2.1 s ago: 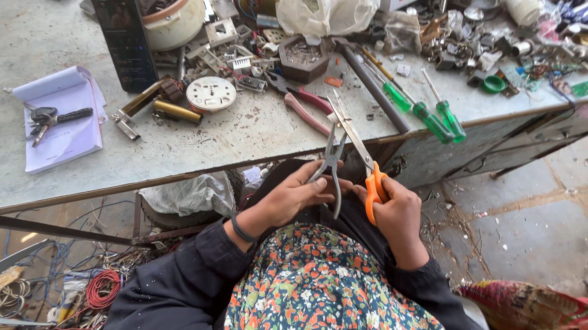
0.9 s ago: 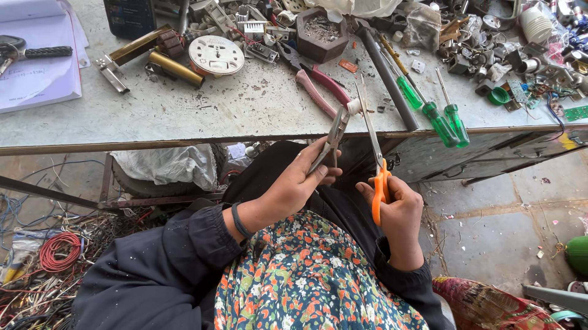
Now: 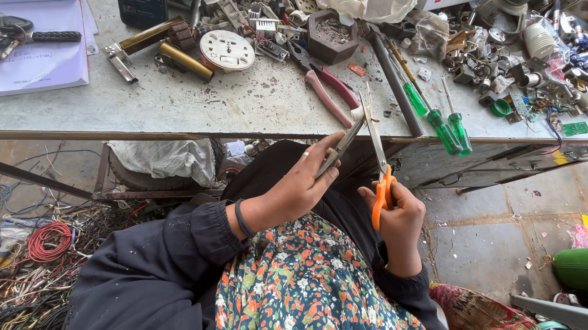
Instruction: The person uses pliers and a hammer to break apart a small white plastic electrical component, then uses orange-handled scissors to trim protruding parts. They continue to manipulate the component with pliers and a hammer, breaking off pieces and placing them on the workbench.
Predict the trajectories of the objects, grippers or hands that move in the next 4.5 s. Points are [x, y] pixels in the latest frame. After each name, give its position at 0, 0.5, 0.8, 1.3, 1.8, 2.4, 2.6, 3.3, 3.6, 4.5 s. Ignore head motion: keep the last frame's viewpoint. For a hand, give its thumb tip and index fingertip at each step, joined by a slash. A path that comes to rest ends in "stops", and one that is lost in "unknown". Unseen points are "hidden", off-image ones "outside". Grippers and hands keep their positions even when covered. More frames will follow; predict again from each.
orange-handled scissors: [383, 165] [371, 170] [366, 178] [369, 174] [391, 165] [384, 169] [383, 168] [386, 169] [380, 166] [423, 165]
grey needle-nose pliers: [337, 152] [331, 152] [333, 159] [336, 158] [328, 133] [318, 141] [317, 141] [320, 151] [321, 154] [337, 192]
small white plastic electrical component: [359, 114] [355, 123] [355, 131] [359, 129] [385, 119] [362, 133] [358, 136] [366, 142] [366, 136] [377, 189]
left hand: [337, 169]/[342, 133] [341, 185]/[319, 175] [342, 194]/[320, 183] [342, 180]/[335, 176] [312, 151]/[321, 120] [302, 155]/[307, 125] [293, 156]/[303, 125] [309, 162]/[312, 147] [324, 166]/[318, 162] [321, 200]/[330, 187]
right hand: [362, 189]/[378, 184] [354, 208]/[359, 203] [366, 224]/[358, 223] [352, 212]/[352, 206] [369, 201]/[369, 196] [366, 203]/[372, 197] [366, 203]/[375, 195] [367, 205]/[377, 192] [363, 205]/[368, 193] [384, 192]/[383, 183]

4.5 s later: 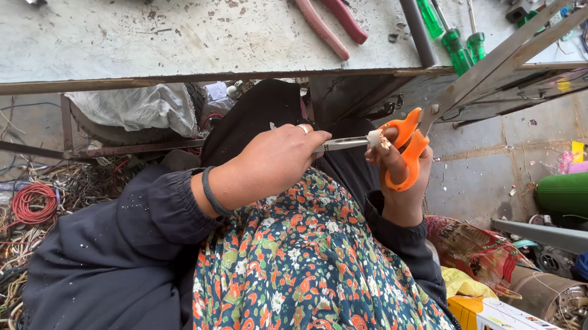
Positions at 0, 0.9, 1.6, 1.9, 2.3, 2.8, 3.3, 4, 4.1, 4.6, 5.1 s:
orange-handled scissors: [435, 109] [433, 115] [390, 113] [380, 104] [376, 99] [365, 64] [353, 45] [354, 47] [355, 47] [354, 48] [351, 61]
grey needle-nose pliers: [331, 145] [332, 146] [303, 95] [302, 90] [305, 89] [288, 66] [281, 54] [287, 59] [288, 61] stops
small white plastic electrical component: [378, 139] [375, 136] [345, 66] [344, 64] [351, 73] [330, 27] [317, 13] [322, 16] [322, 17] [323, 18] [326, 22]
left hand: [312, 156]/[322, 139] [325, 159]/[320, 149] [322, 129]/[289, 117] [307, 110]/[288, 100] [302, 105]/[284, 95] [301, 92]/[272, 82] [290, 70]/[268, 72] [293, 73]/[275, 76] [295, 77]/[277, 81] stops
right hand: [386, 144]/[384, 132] [380, 139]/[383, 128] [350, 140]/[402, 117] [352, 132]/[399, 118] [345, 131]/[402, 110] [342, 104]/[386, 108] [333, 95]/[379, 99] [334, 92]/[380, 94] [333, 90]/[381, 90] [342, 94]/[377, 101] [343, 105]/[369, 108]

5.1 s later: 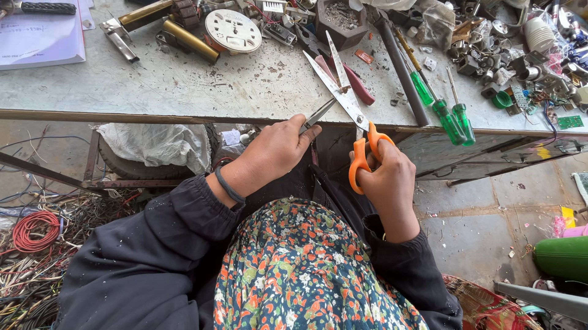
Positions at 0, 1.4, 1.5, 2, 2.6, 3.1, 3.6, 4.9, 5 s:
orange-handled scissors: [360, 120] [353, 112] [364, 117] [364, 146] [328, 161] [322, 161] stops
grey needle-nose pliers: [312, 119] [313, 114] [317, 120] [311, 157] [286, 182] [279, 181] [280, 184] [277, 173] [276, 171]
small white plastic electrical component: [343, 91] [341, 77] [354, 84] [341, 126] [296, 151] [290, 152] [290, 152] [294, 145] [295, 145]
left hand: [318, 128]/[300, 131] [317, 125]/[312, 138] [322, 128]/[320, 141] [308, 173]/[317, 155] [287, 197]/[292, 182] [284, 197]/[288, 184] [282, 189]/[289, 182] [283, 182]/[277, 187] [283, 179]/[276, 184]
right hand: [352, 154]/[374, 158] [339, 150]/[343, 150] [346, 150]/[352, 151] [354, 172]/[382, 187] [348, 190]/[352, 184] [342, 187]/[344, 177] [343, 186]/[345, 173] [336, 180]/[343, 157] [334, 179]/[343, 157]

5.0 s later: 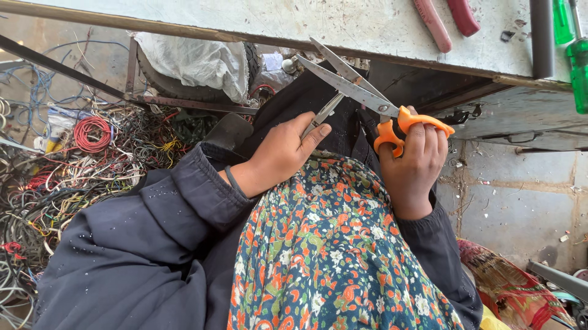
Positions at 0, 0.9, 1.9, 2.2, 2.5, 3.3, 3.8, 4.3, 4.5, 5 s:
orange-handled scissors: [383, 108] [379, 114] [386, 109] [394, 70] [401, 32] [390, 52] [389, 67] [386, 67] [390, 64] [397, 61]
grey needle-nose pliers: [321, 116] [322, 119] [328, 114] [335, 79] [335, 44] [333, 62] [331, 70] [329, 70] [332, 68] [328, 65]
small white plastic electrical component: [352, 84] [359, 90] [369, 82] [373, 36] outside [377, 21] [372, 36] [371, 32] [374, 31] [368, 15]
left hand: [327, 129]/[317, 132] [329, 131]/[306, 136] [335, 126]/[308, 133] [341, 95]/[318, 95] [341, 60]/[315, 67] [331, 79]/[310, 82] [331, 87]/[308, 95] [333, 86]/[307, 100] [335, 85]/[311, 97] [334, 80]/[313, 96]
right hand: [391, 137]/[412, 111] [357, 147]/[395, 139] [360, 144]/[400, 139] [358, 121]/[417, 109] [384, 101]/[421, 85] [366, 99]/[398, 99] [374, 123]/[386, 115] [375, 120]/[379, 117] [366, 125]/[389, 104] [371, 120]/[420, 97]

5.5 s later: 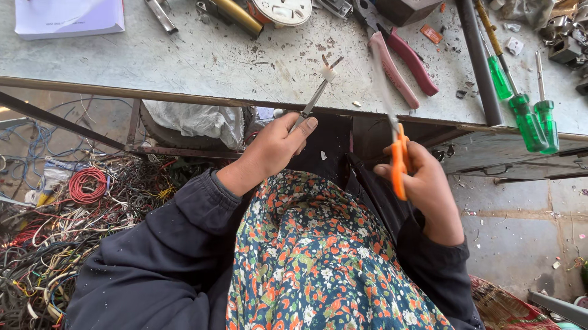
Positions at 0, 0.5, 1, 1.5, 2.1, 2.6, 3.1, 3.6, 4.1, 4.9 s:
orange-handled scissors: [394, 122] [382, 71] outside outside [413, 106] [409, 199] [388, 188] [374, 128] [348, 117] [362, 118]
grey needle-nose pliers: [306, 111] [303, 105] [262, 89] [280, 93] [311, 139] [327, 203] [327, 194] [309, 124] [294, 109] [292, 115]
small white plastic electrical component: [328, 73] [321, 62] [260, 36] [291, 53] [342, 109] [371, 189] [362, 176] [344, 96] [322, 79] [334, 81]
left hand: [314, 120]/[299, 143] [310, 117]/[301, 136] [270, 98]/[278, 116] [288, 98]/[289, 117] [315, 150]/[306, 169] [332, 213]/[322, 216] [333, 205]/[316, 207] [311, 140]/[287, 145] [296, 123]/[276, 132] [300, 133]/[297, 141]
right hand: [376, 170]/[387, 151] [366, 108]/[377, 105] outside outside [396, 153]/[418, 97] [396, 226]/[425, 193] [383, 212]/[415, 196] [367, 159]/[396, 160] [348, 161]/[358, 163] [351, 155]/[371, 156]

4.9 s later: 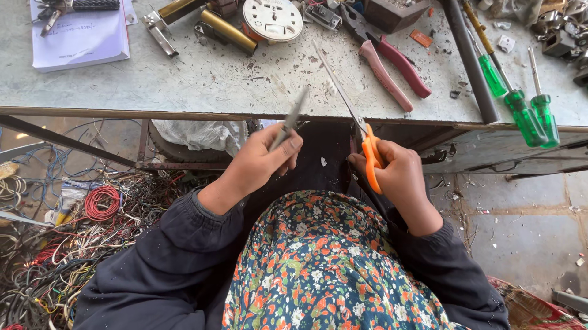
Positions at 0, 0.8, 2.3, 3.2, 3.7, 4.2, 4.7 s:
orange-handled scissors: [361, 123] [343, 164] [346, 169] [379, 151] [372, 156] [377, 160] [385, 164]
grey needle-nose pliers: [290, 123] [280, 117] [292, 127] [313, 152] [313, 154] [319, 154] [322, 155]
small white plastic electrical component: [332, 88] [312, 134] [318, 150] [355, 125] [341, 132] [364, 136] [376, 144]
left hand: [299, 139]/[297, 148] [302, 143]/[307, 130] [301, 146]/[310, 145] [319, 164]/[325, 155] [314, 169]/[313, 159] [317, 170]/[319, 155] [319, 170]/[321, 151]
right hand: [352, 159]/[373, 160] [335, 214]/[349, 174] [346, 194]/[365, 189] [364, 182]/[396, 183] [364, 181]/[394, 184] [367, 205]/[371, 185] [370, 209]/[374, 186]

